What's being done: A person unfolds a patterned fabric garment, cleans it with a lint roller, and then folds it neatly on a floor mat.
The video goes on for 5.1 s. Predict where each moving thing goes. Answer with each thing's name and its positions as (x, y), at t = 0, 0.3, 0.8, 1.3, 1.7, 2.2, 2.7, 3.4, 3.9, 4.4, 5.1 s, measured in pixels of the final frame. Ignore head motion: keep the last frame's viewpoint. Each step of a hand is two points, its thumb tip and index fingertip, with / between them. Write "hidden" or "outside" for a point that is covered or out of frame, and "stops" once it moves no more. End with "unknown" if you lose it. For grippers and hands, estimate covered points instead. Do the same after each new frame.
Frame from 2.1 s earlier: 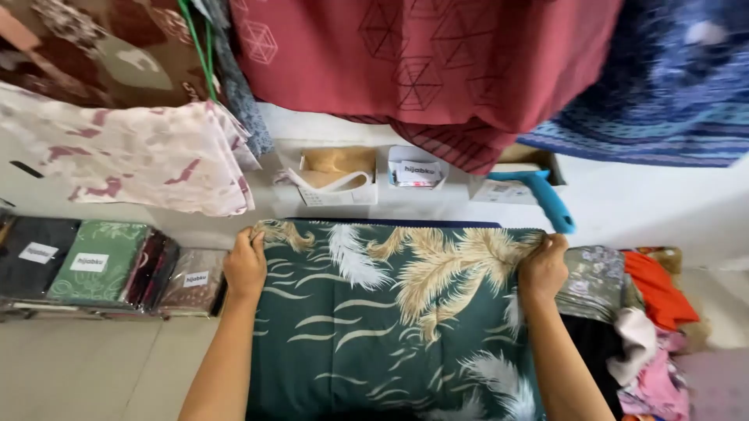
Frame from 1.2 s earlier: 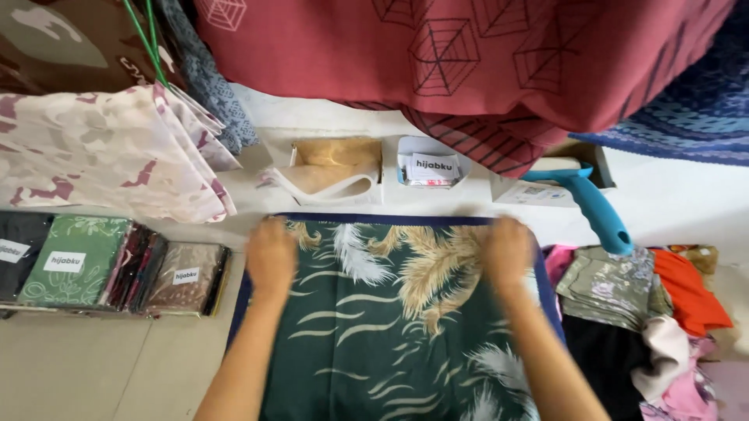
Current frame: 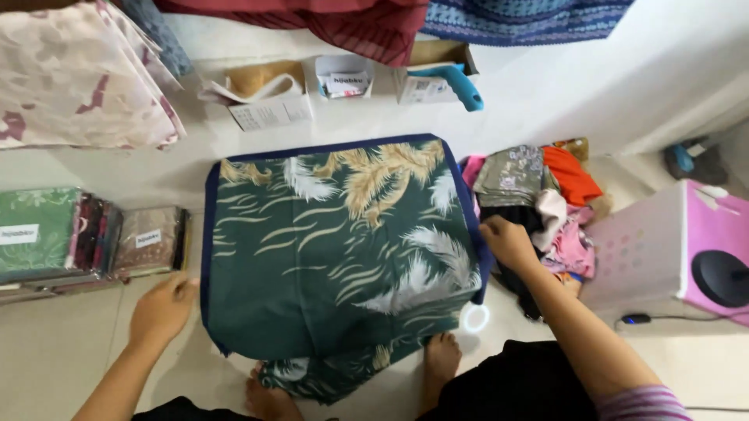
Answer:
left hand: (193, 281)/(188, 275) (232, 323)/(225, 328) (250, 346)/(241, 337) (192, 328)/(209, 316) (229, 313)/(233, 314) (230, 319)/(237, 323) (192, 316)/(200, 327) (220, 338)/(224, 345) (220, 374)/(200, 379) (327, 278)/(324, 253) (276, 225)/(266, 204)
right hand: (483, 228)/(484, 227) (465, 288)/(477, 297) (460, 316)/(460, 304) (481, 299)/(473, 294) (462, 312)/(457, 308) (465, 299)/(460, 294) (493, 295)/(483, 290) (477, 317)/(470, 308) (490, 321)/(483, 315) (350, 275)/(341, 249) (390, 212)/(390, 187)

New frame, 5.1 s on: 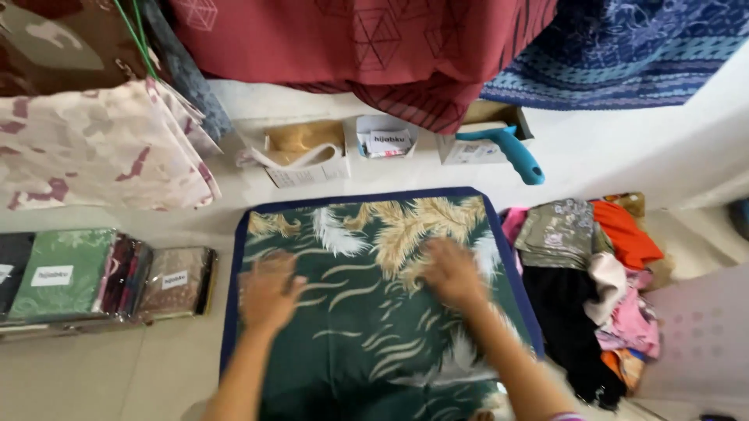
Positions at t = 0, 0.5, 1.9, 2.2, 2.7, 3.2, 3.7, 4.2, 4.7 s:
green feather-patterned fabric: (369, 313) (372, 290) (374, 312) stops
blue lint roller: (506, 143) (506, 143) (374, 326) (254, 346) (478, 292) (341, 283) (437, 276) (422, 230) (354, 284)
left hand: (302, 280)/(293, 257) (294, 224)/(280, 205) (185, 340)/(181, 313) (156, 334)/(145, 308) (281, 324)/(273, 295) (263, 307)/(248, 291) (284, 282)/(270, 258) (266, 266)/(254, 252) (272, 264)/(254, 245)
right hand: (421, 270)/(421, 243) (421, 224)/(422, 202) (410, 309)/(387, 303) (290, 328)/(261, 327) (516, 289)/(494, 279) (378, 277)/(351, 269) (482, 281)/(455, 268) (454, 246)/(437, 225) (376, 309)/(366, 281)

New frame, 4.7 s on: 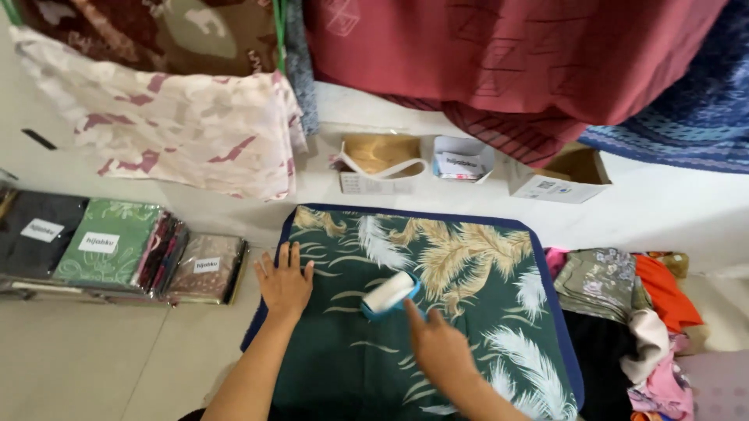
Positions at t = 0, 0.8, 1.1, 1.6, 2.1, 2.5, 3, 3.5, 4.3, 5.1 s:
blue lint roller: (397, 298) (322, 259) (314, 220) (385, 309) (386, 239) (417, 319) (461, 235) (515, 384) (539, 320) (579, 163)
left hand: (311, 264)/(295, 243) (297, 285)/(281, 265) (296, 299)/(279, 267) (298, 297)/(293, 272) (335, 289)/(328, 261) (333, 290)/(326, 264) (333, 289)/(324, 264) (335, 293)/(326, 266) (333, 293)/(323, 265) (336, 287)/(325, 266)
right hand: (415, 326)/(406, 297) (330, 287)/(328, 262) (319, 246)/(322, 219) (412, 342)/(402, 311) (387, 262)/(392, 238) (431, 355)/(426, 324) (465, 259)/(463, 245) outside/(528, 389) (551, 355)/(546, 328) (593, 177)/(589, 157)

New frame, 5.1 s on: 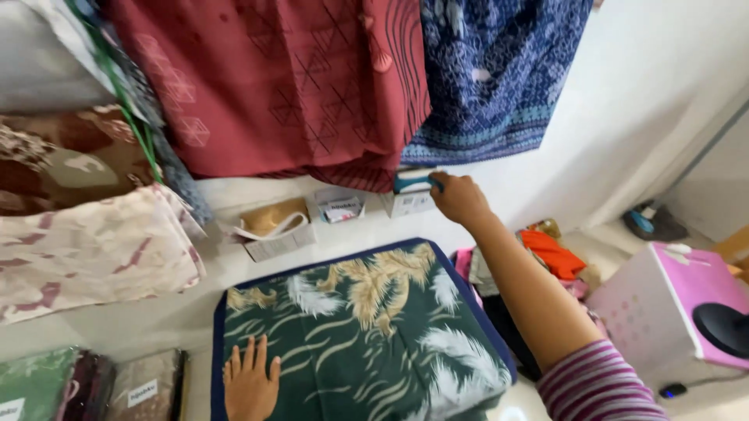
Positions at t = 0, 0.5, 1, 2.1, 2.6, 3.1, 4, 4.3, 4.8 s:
green feather-patterned fabric: (357, 345) (357, 345) (363, 375) (365, 379) (356, 372) (369, 377) (355, 341) (355, 335) (358, 347)
blue lint roller: (419, 181) (439, 192) stops
left hand: (279, 353)/(266, 339) (263, 353)/(250, 335) outside outside outside outside (231, 308)/(223, 314) (226, 300)/(217, 306) (229, 309)/(212, 308)
right hand: (436, 188)/(431, 174) (462, 185)/(466, 177) (521, 385)/(515, 378) (499, 405)/(492, 396) (499, 418)/(489, 411) (532, 393)/(530, 396) (434, 252)/(440, 255) (435, 247)/(437, 249) (434, 256)/(442, 248)

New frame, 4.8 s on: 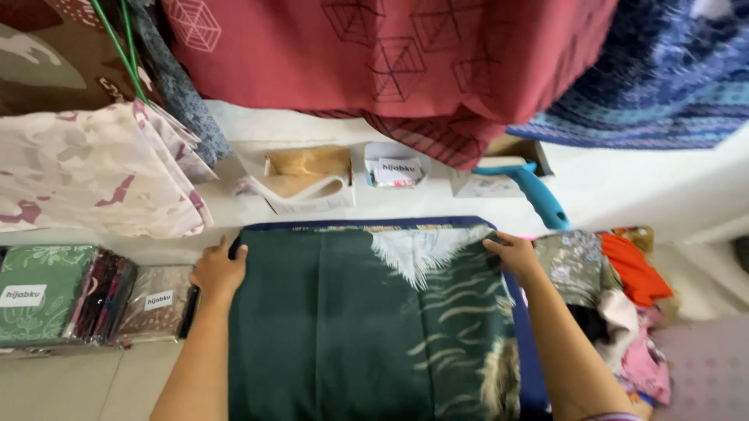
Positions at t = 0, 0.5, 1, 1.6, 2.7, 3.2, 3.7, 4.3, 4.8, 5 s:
green feather-patterned fabric: (369, 322) (355, 344) (357, 360) (362, 359) (360, 317) (359, 315) (359, 315) (360, 314) (351, 316) (349, 316)
left hand: (242, 246)/(225, 239) (231, 355)/(212, 349) (211, 404)/(203, 416) outside (267, 346)/(252, 343) (216, 363)/(226, 348) outside (229, 329)/(217, 330) (199, 321)/(191, 324) (191, 321)/(182, 323)
right hand: (482, 243)/(492, 234) (504, 338)/(511, 322) (507, 394)/(529, 400) outside (471, 354)/(470, 359) outside/(464, 420) (483, 419)/outside (422, 334)/(434, 321) (406, 347)/(399, 327) (409, 335)/(438, 326)

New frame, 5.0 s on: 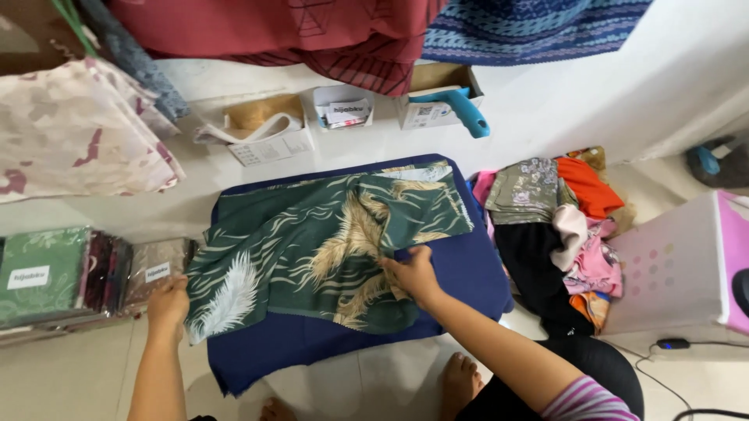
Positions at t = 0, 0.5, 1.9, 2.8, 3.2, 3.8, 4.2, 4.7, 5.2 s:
green feather-patterned fabric: (325, 251) (320, 252) (348, 321) (350, 308) (347, 291) (352, 272) (344, 273) stops
blue lint roller: (456, 104) (456, 104) (456, 104) (456, 104) (456, 104) (456, 104) (445, 100) (437, 158) (303, 271)
left hand: (186, 274)/(179, 279) (164, 267)/(170, 269) (185, 417)/outside (206, 380)/(215, 369) (187, 332)/(183, 325) (215, 366)/(211, 361) (225, 306)/(222, 291) (245, 305)/(235, 284) (241, 301)/(234, 278)
right hand: (382, 262)/(408, 252) (417, 256)/(411, 231) (534, 357)/(523, 359) (532, 348)/(497, 326) (504, 294)/(490, 276) (506, 288)/(492, 293) (441, 102)/(465, 84) (463, 184)/(470, 189) (336, 266)/(315, 267)

